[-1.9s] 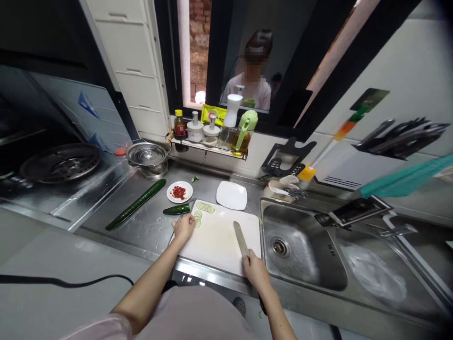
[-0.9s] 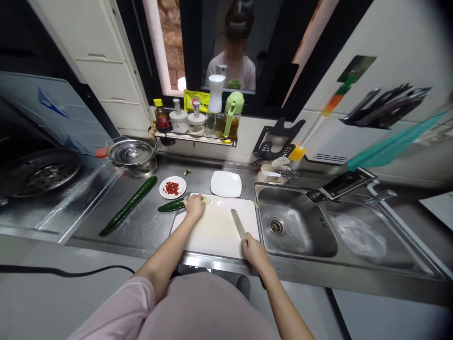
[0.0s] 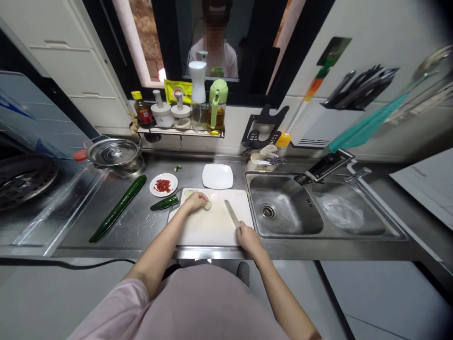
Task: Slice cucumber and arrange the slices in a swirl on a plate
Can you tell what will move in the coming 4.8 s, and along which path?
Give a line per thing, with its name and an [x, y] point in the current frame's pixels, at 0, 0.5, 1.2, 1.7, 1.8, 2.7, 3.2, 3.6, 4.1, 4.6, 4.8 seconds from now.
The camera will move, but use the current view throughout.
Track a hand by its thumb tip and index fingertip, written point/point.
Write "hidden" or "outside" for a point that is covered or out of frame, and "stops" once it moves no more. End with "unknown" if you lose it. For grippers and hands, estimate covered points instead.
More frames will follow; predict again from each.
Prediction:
kitchen knife: [233, 214] [232, 215] [220, 222] [220, 222] [219, 221] [217, 218] [220, 220] [217, 218] [219, 221] [231, 216] [234, 213]
right hand: [239, 228]/[239, 228] [238, 229]/[238, 229] [230, 233]/[230, 233] [230, 233]/[228, 232] [230, 233]/[228, 231] [229, 227]/[226, 227] [232, 231]/[229, 230] [229, 228]/[226, 228] [231, 232]/[229, 231] [239, 227]/[239, 227] [241, 225]/[241, 225]

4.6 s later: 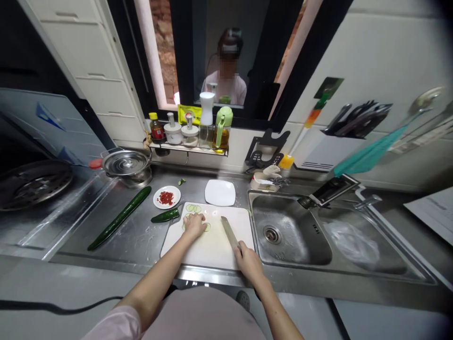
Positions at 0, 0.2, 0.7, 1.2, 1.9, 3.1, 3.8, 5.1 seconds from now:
thin cucumber slice: [207, 227] [207, 226] [207, 228] [187, 230] [186, 231] [185, 230] [185, 230] hidden
thin cucumber slice: hidden hidden [197, 209] [197, 209] [197, 209] [197, 209] [196, 208] [207, 228]
left hand: [205, 223]/[204, 221] [205, 224]/[205, 222] [203, 225]/[206, 224] [184, 227]/[185, 226] [181, 228]/[182, 226] [188, 202]/[187, 199] [196, 206]/[197, 205] [204, 221]/[204, 221]

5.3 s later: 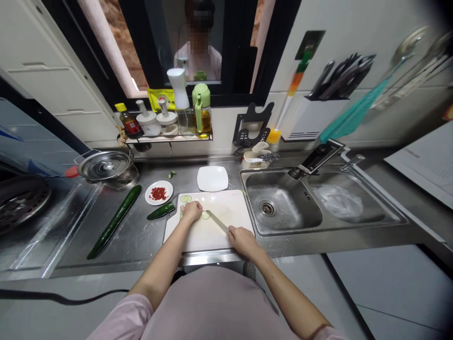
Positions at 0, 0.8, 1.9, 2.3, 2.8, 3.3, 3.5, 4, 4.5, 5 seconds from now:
kitchen knife: [219, 223] [219, 226] [215, 222] [216, 224] [217, 224] [217, 224] [221, 226] [221, 225] [231, 215] [229, 214]
thin cucumber slice: [205, 214] [205, 214] [205, 214] [205, 214] [205, 214] [205, 214] [205, 214] [205, 214] [207, 216] [193, 226]
left hand: [201, 210]/[201, 209] [202, 210]/[201, 209] [201, 210]/[201, 210] [201, 210]/[201, 209] [202, 210]/[202, 210] [202, 210]/[202, 210] [202, 210]/[203, 211] [203, 209]/[203, 211] [202, 213]/[205, 212] [189, 223]/[190, 221]
right hand: [230, 232]/[231, 234] [231, 237]/[231, 237] [229, 232]/[226, 232] [230, 234]/[227, 233] [231, 235]/[228, 233] [232, 236]/[229, 234] [235, 238]/[232, 237] [233, 234]/[232, 234] [239, 227]/[239, 227] [237, 225]/[238, 226]

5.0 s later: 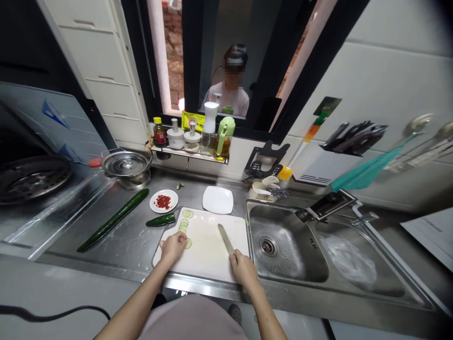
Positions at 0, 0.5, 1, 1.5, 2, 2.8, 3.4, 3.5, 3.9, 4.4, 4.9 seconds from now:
kitchen knife: [226, 241] [225, 240] [225, 240] [225, 240] [224, 239] [225, 240] [224, 239] [225, 239] [221, 242] [217, 249] [216, 249]
thin cucumber slice: [188, 244] [180, 242] [178, 240] stops
thin cucumber slice: [190, 214] [190, 214] [190, 214] [190, 214] [190, 214] [189, 213] [204, 235] [202, 234] stops
left hand: [185, 240]/[186, 238] [176, 240]/[177, 237] [174, 236]/[176, 233] [176, 234]/[176, 234] [188, 217]/[188, 211] [188, 211]/[190, 211] [203, 232]/[203, 231] [200, 231]/[201, 231] [195, 226]/[197, 229] stops
right hand: [232, 255]/[233, 257] [231, 254]/[232, 256] [231, 254]/[232, 256] [231, 253]/[232, 256] [230, 254]/[231, 256] [231, 253]/[231, 256] [230, 253]/[231, 256] [231, 253]/[231, 256] [229, 255]/[231, 257] [226, 260]/[228, 263] [224, 259]/[227, 261]

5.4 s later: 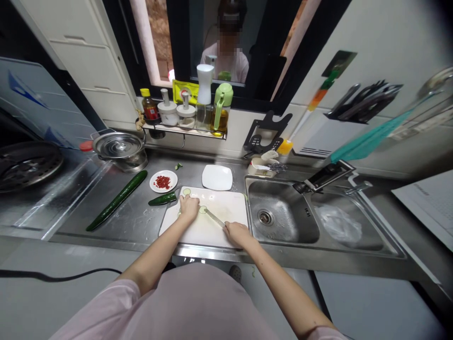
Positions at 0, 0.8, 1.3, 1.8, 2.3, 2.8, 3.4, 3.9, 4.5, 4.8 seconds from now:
kitchen knife: [215, 218] [213, 217] [211, 216] [212, 216] [222, 223] [230, 211] stops
thin cucumber slice: [202, 210] [202, 210] [202, 210] [202, 210] [204, 210] [205, 210] [183, 218] stops
left hand: [199, 204]/[198, 205] [199, 204]/[199, 205] [199, 204]/[198, 205] [199, 204]/[198, 206] [201, 206]/[201, 206] [202, 207]/[204, 207] [181, 216]/[182, 215] [182, 215]/[185, 213] [183, 196]/[183, 193] [186, 188]/[185, 185]
right hand: [225, 227]/[226, 228] [221, 225]/[222, 226] [221, 225]/[223, 226] [221, 226]/[223, 227] [230, 232]/[232, 233] [236, 223]/[236, 225] stops

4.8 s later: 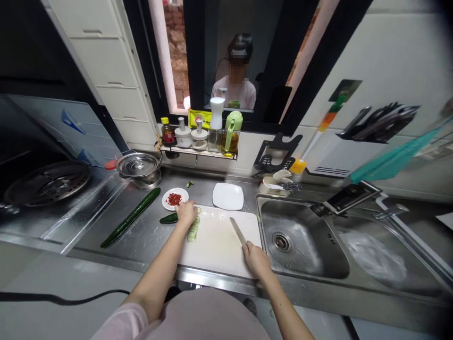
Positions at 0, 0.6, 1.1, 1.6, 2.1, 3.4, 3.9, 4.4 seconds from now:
kitchen knife: [239, 233] [239, 232] [239, 231] [238, 231] [240, 233] [230, 246] [230, 245] [227, 243]
thin cucumber slice: [197, 210] [197, 209] [213, 218] [218, 232] stops
left hand: [196, 207]/[195, 204] [196, 208]/[197, 206] [210, 216]/[212, 214] [215, 229]/[218, 228] [211, 229]/[213, 229] stops
right hand: [245, 245]/[245, 248] [245, 244]/[245, 248] [245, 243]/[245, 248] [244, 244]/[245, 248] [246, 246]/[247, 245] [243, 260]/[242, 259] [242, 259]/[241, 257] [237, 254]/[236, 252]

